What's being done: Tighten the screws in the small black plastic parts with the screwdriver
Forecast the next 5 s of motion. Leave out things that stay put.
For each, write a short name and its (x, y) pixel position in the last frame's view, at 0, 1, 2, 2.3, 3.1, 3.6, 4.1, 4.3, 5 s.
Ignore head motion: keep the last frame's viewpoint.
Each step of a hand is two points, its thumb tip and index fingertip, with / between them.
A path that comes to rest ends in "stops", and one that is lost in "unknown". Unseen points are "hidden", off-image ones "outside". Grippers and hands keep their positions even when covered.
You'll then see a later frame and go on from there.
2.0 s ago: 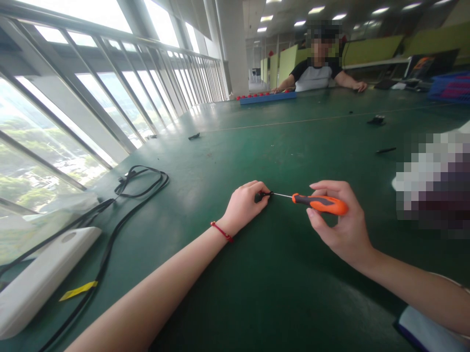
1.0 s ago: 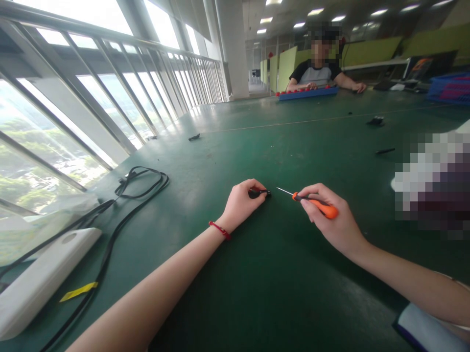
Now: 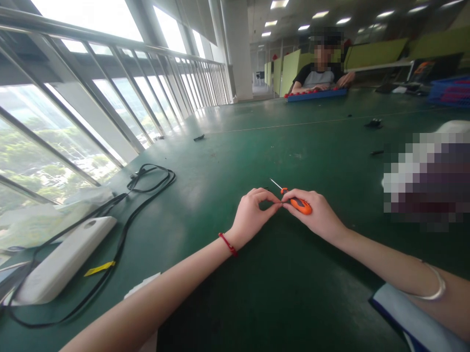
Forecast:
small black plastic part: (278, 202) (278, 204) (204, 195) (156, 199) (154, 204) hidden hidden hidden hidden
small black plastic part: hidden hidden hidden hidden hidden (157, 206) (171, 197) (221, 190) (269, 190)
left hand: (281, 205)/(280, 207) (279, 206)/(279, 205) (205, 200)/(204, 200) (159, 205)/(156, 204) (153, 209)/(149, 207) (156, 209)/(151, 209) (175, 201)/(171, 199) (224, 195)/(220, 193) (273, 193)/(272, 190)
right hand: (284, 207)/(283, 206) (285, 204)/(287, 208) (285, 203)/(284, 205) (284, 204)/(284, 206) (283, 207)/(284, 207) (282, 207)/(283, 207) (283, 207)/(283, 207) (283, 207)/(283, 207) (285, 206)/(284, 196)

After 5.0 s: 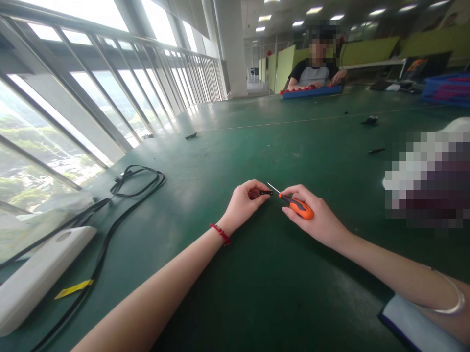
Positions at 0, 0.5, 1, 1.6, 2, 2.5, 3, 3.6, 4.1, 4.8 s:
orange and black screwdriver: (295, 203) (295, 204) (314, 205) (314, 207) (317, 201) (318, 204) (312, 199) (315, 208) (311, 198) (311, 198)
right hand: (283, 210)/(282, 199) (285, 210)/(282, 200) (299, 203)/(300, 206) (299, 203)/(301, 205) (301, 200)/(307, 185) (299, 200)/(303, 195) (300, 203)/(306, 190) (298, 203)/(301, 197) (299, 205)/(305, 187) (298, 205)/(303, 190)

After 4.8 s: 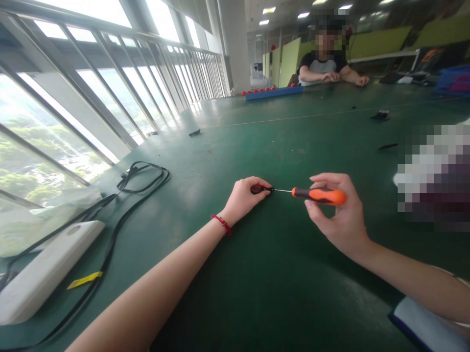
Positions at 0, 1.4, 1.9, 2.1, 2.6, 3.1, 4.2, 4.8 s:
orange and black screwdriver: (318, 195) (320, 200) (320, 201) (319, 209) (310, 217) (310, 217) (331, 206) (326, 199)
right hand: (304, 202)/(310, 186) (305, 201)/(309, 192) (305, 203)/(311, 180) (301, 203)/(311, 164) (285, 215)/(307, 161) (286, 216)/(315, 162) (302, 199)/(308, 194) (305, 200)/(311, 187)

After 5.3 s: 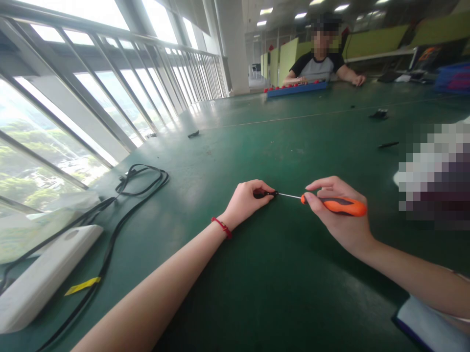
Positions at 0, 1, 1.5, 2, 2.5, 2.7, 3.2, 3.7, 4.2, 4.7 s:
orange and black screwdriver: (333, 203) (329, 209) (323, 202) (322, 209) (325, 205) (325, 207) (325, 206) (324, 204) (323, 197) (324, 212)
right hand: (304, 198)/(308, 192) (303, 201)/(308, 191) (304, 203)/(308, 190) (297, 205)/(302, 188) (302, 201)/(306, 193) (302, 202)/(308, 188) (302, 201)/(305, 198) (304, 201)/(308, 191) (304, 201)/(310, 185) (305, 208)/(308, 212)

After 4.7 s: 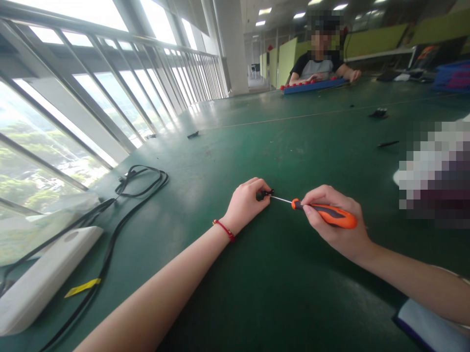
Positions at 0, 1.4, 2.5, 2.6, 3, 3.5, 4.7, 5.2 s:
orange and black screwdriver: (323, 212) (323, 199) (301, 196) (299, 198) (297, 204) (297, 206) (299, 198) (300, 200)
small black plastic part: (265, 194) (263, 191) (272, 195) (276, 200) (278, 207) (278, 209) (151, 204) (146, 206)
left hand: (266, 197)/(270, 196) (268, 194)/(270, 193) (274, 197)/(275, 197) (275, 203)/(276, 202) (279, 211)/(279, 209) (278, 213)/(279, 212) (159, 210)/(155, 210) (146, 209)/(142, 210)
right hand: (305, 208)/(308, 212) (307, 197)/(305, 195) (288, 205)/(285, 196) (287, 207)/(284, 199) (286, 212)/(284, 208) (288, 213)/(285, 209) (292, 207)/(286, 203) (290, 208)/(287, 204)

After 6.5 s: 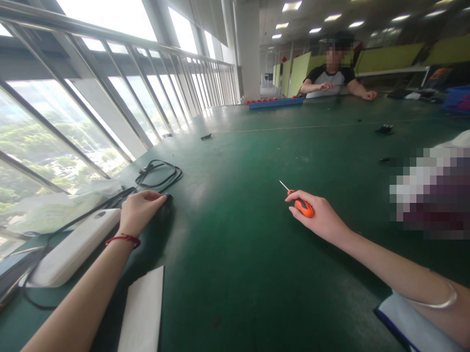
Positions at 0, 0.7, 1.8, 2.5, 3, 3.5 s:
orange and black screwdriver: (299, 201) (304, 199) (320, 200) stops
small black plastic part: (168, 198) (202, 187) (268, 192) stops
left hand: (167, 199)/(162, 200) (205, 191)/(202, 190) (268, 194)/(273, 192) stops
right hand: (291, 210)/(288, 206) (291, 202)/(288, 198) (306, 196)/(307, 200) stops

